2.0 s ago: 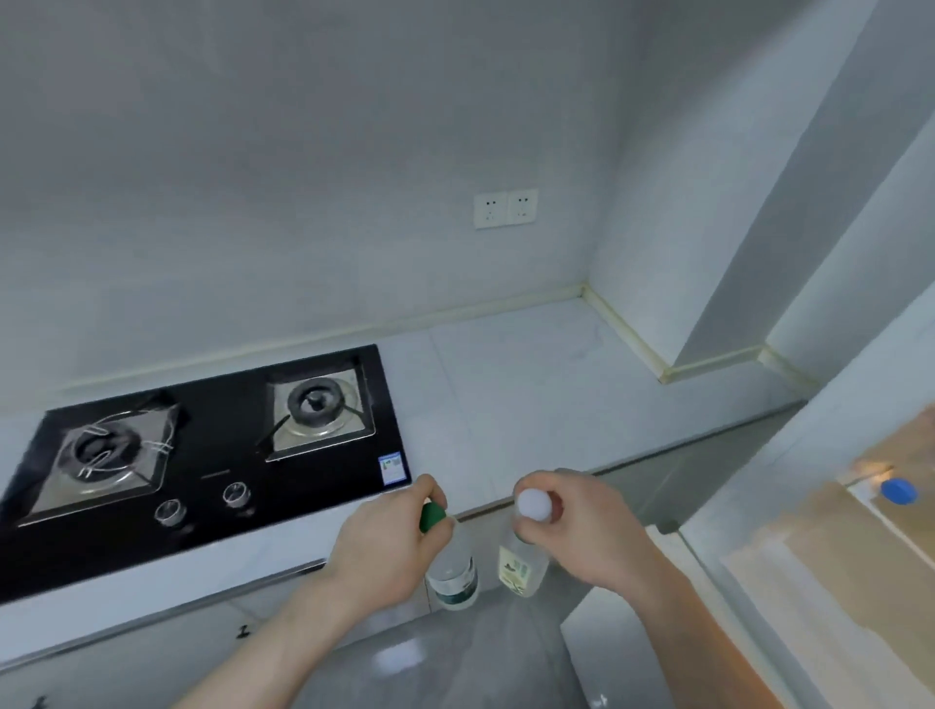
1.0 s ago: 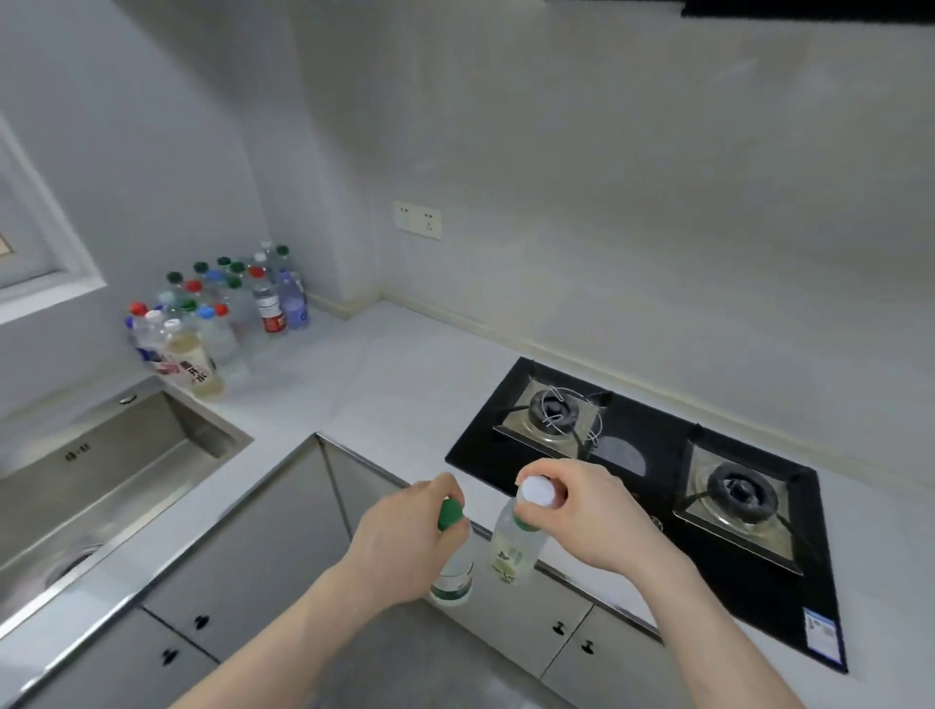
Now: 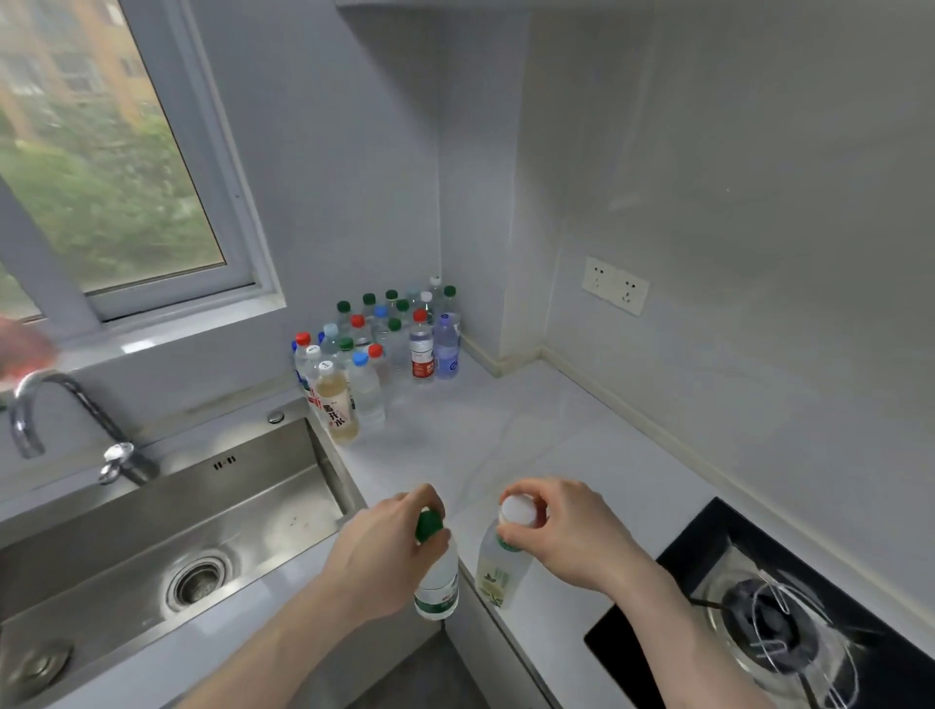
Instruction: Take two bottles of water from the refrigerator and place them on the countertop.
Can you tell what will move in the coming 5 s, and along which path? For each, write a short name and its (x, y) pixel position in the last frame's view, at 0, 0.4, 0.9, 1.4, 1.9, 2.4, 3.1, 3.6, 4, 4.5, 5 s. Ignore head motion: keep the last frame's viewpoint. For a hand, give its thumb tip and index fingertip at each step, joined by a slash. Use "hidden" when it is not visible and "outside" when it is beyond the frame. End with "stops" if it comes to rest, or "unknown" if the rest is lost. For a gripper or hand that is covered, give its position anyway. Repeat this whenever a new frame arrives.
green-capped water bottle with green and white label: (435, 577) (435, 496) (415, 444) (402, 412) (398, 386) (393, 379) stops
white-capped bottle with pale green label: (504, 560) (489, 479) (467, 438) (455, 422) (449, 392) (430, 373) (411, 370) stops
left hand: (449, 521)/(438, 515) (444, 443)/(433, 438) (422, 403)/(415, 398) (411, 374)/(406, 370) (408, 352)/(404, 345) (399, 346)/(389, 340) (377, 341)/(382, 335) (365, 355)/(370, 342) (354, 375)/(359, 350) (353, 382)/(360, 354) (401, 392)/(412, 365)
right hand: (502, 530)/(503, 505) (485, 450)/(488, 431) (460, 413)/(464, 398) (454, 396)/(462, 389) (447, 370)/(454, 364) (429, 353)/(433, 351) (403, 346)/(408, 345) (412, 348)/(413, 341) (408, 364)/(411, 342) (414, 373)/(422, 350) (456, 392)/(468, 361)

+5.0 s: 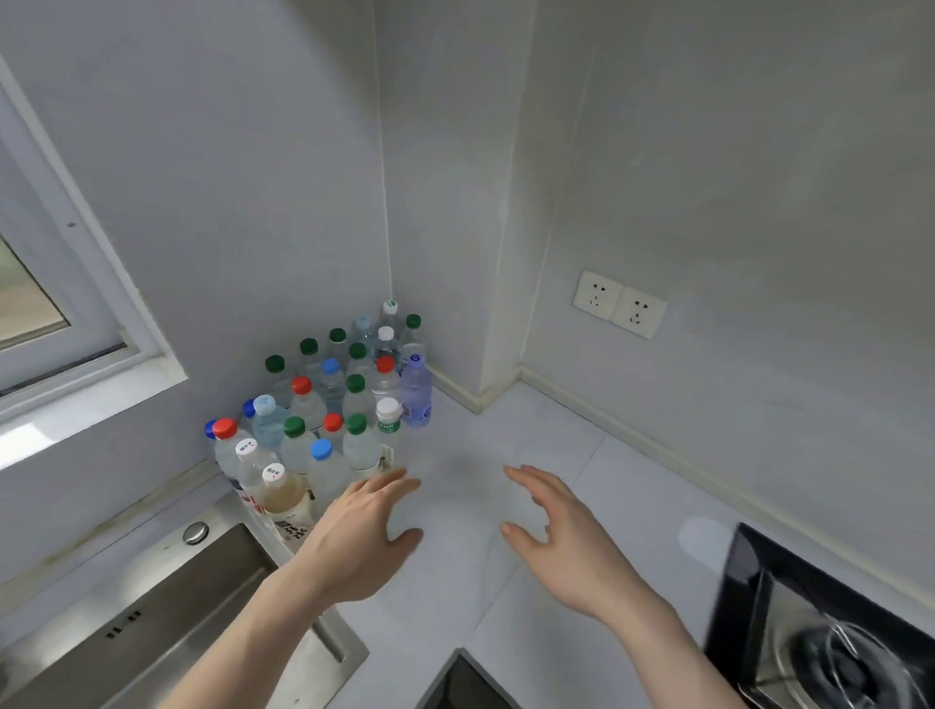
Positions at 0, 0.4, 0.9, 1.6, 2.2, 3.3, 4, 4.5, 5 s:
left hand: (419, 522)/(419, 469) (616, 702)/(626, 629) outside unknown
right hand: (508, 519)/(509, 462) outside/(752, 690) outside unknown

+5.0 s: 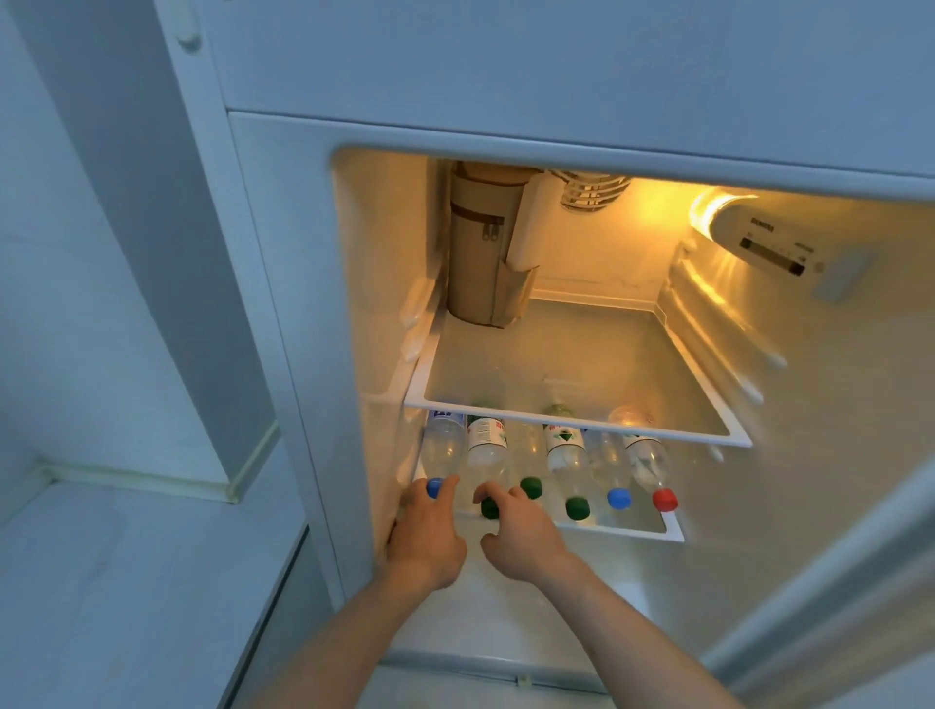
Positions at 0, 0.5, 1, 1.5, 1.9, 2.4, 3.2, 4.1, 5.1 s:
blue-capped water bottle with blue label: (443, 447) (437, 498) (425, 546) outside outside outside hidden hidden hidden
green-capped water bottle with green and white label: (488, 458) (503, 481) (508, 601) (430, 680) outside outside hidden hidden hidden
left hand: (447, 532)/(451, 472) (442, 585)/(452, 553) (410, 564)/(405, 554) outside outside outside unknown
right hand: (490, 536)/(477, 498) (514, 529)/(514, 504) (502, 563)/(510, 546) (414, 661)/(414, 642) outside outside unknown

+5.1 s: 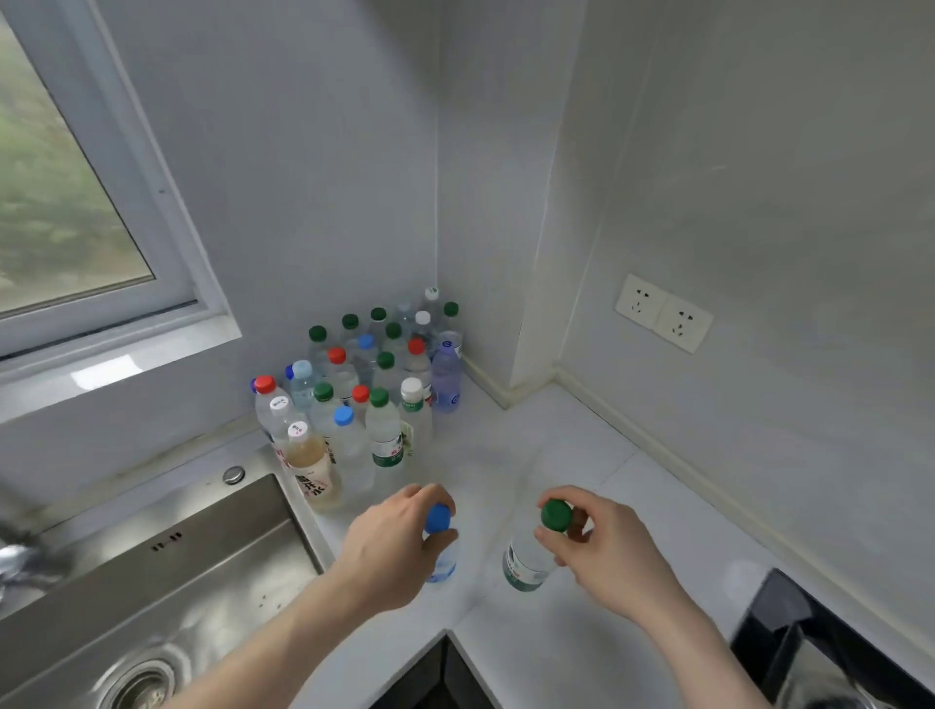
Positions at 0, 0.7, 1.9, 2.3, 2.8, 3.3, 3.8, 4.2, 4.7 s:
blue-capped water bottle with blue label: (441, 551) (464, 434) (445, 394) (447, 388) (439, 389) (439, 389) (439, 389) hidden hidden
green-capped water bottle with green and white label: (535, 550) (527, 440) (470, 376) (471, 375) (471, 379) (471, 379) (471, 379) hidden hidden
left hand: (456, 521)/(448, 509) (469, 399)/(464, 389) (440, 357)/(437, 345) (441, 362)/(440, 348) (416, 444)/(420, 422) (466, 508)/(476, 483) (642, 644)/(666, 617) outside unknown
right hand: (538, 532)/(538, 508) (524, 419)/(525, 408) (472, 353)/(467, 352) (477, 356)/(480, 335) (473, 437)/(476, 397) (518, 533)/(522, 484) outside/(773, 693) outside unknown

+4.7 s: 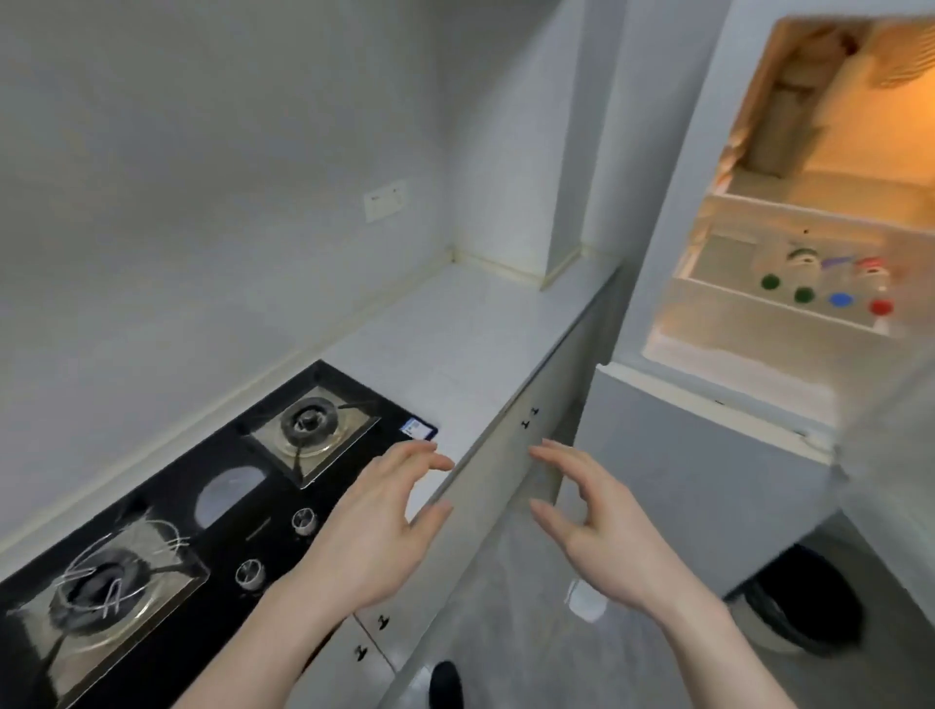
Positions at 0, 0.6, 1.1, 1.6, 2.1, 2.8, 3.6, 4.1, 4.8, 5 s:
green-capped clear bottle without label: (773, 265) (773, 265) (773, 265) (773, 265) (773, 265) (766, 266) (734, 240) (643, 337) (482, 415) (449, 452)
green-capped water bottle with green and white label: (802, 273) (802, 273) (802, 273) (802, 273) (802, 273) (804, 274) (797, 256) (719, 355) (526, 382) (489, 396)
left hand: (448, 496)/(454, 462) (615, 345)/(624, 327) (703, 311)/(716, 298) (759, 285)/(767, 267) (765, 294)/(782, 274) (754, 296)/(770, 283) (749, 235)/(752, 230) (655, 318)/(651, 317) (472, 417)/(469, 408) (435, 454)/(428, 445)
right hand: (533, 503)/(526, 449) (702, 363)/(706, 325) (775, 322)/(786, 291) (801, 289)/(814, 268) (786, 295)/(803, 281) (782, 306)/(792, 285) (813, 256)/(809, 251) (720, 322)/(723, 321) (524, 370)/(516, 368) (480, 390)/(474, 391)

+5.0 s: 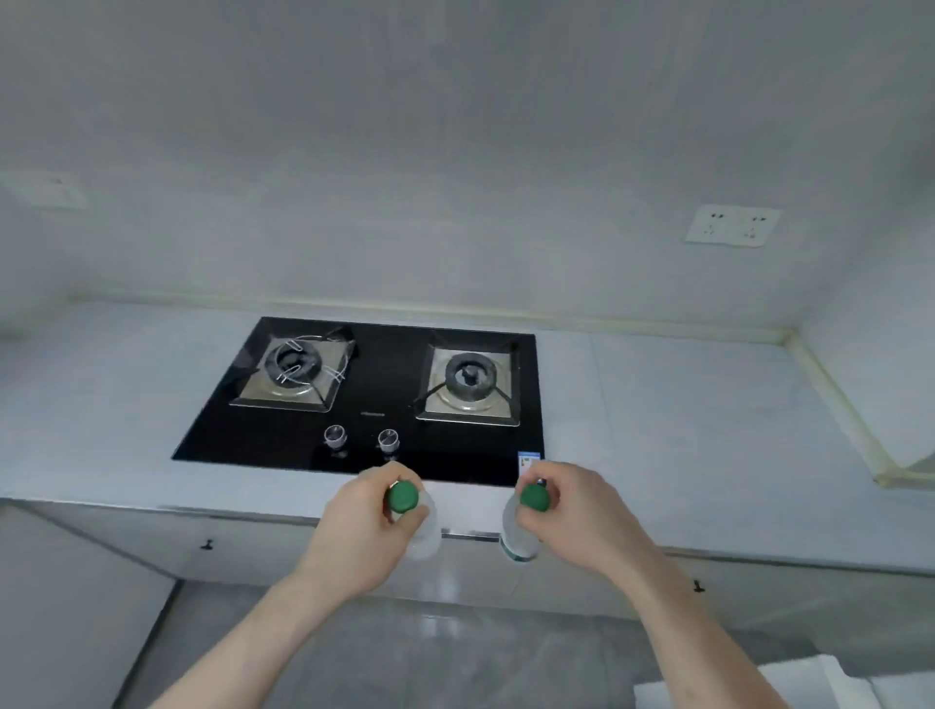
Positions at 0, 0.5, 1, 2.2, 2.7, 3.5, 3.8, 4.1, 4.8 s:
green-capped clear bottle without label: (418, 526) (140, 584) outside outside outside outside outside outside outside
green-capped water bottle with green and white label: (523, 526) (242, 533) outside outside outside outside outside outside outside
left hand: (421, 511)/(417, 498) (163, 542)/(151, 537) outside outside outside outside outside outside outside
right hand: (528, 509)/(519, 502) (263, 505)/(253, 497) outside outside outside outside outside outside outside

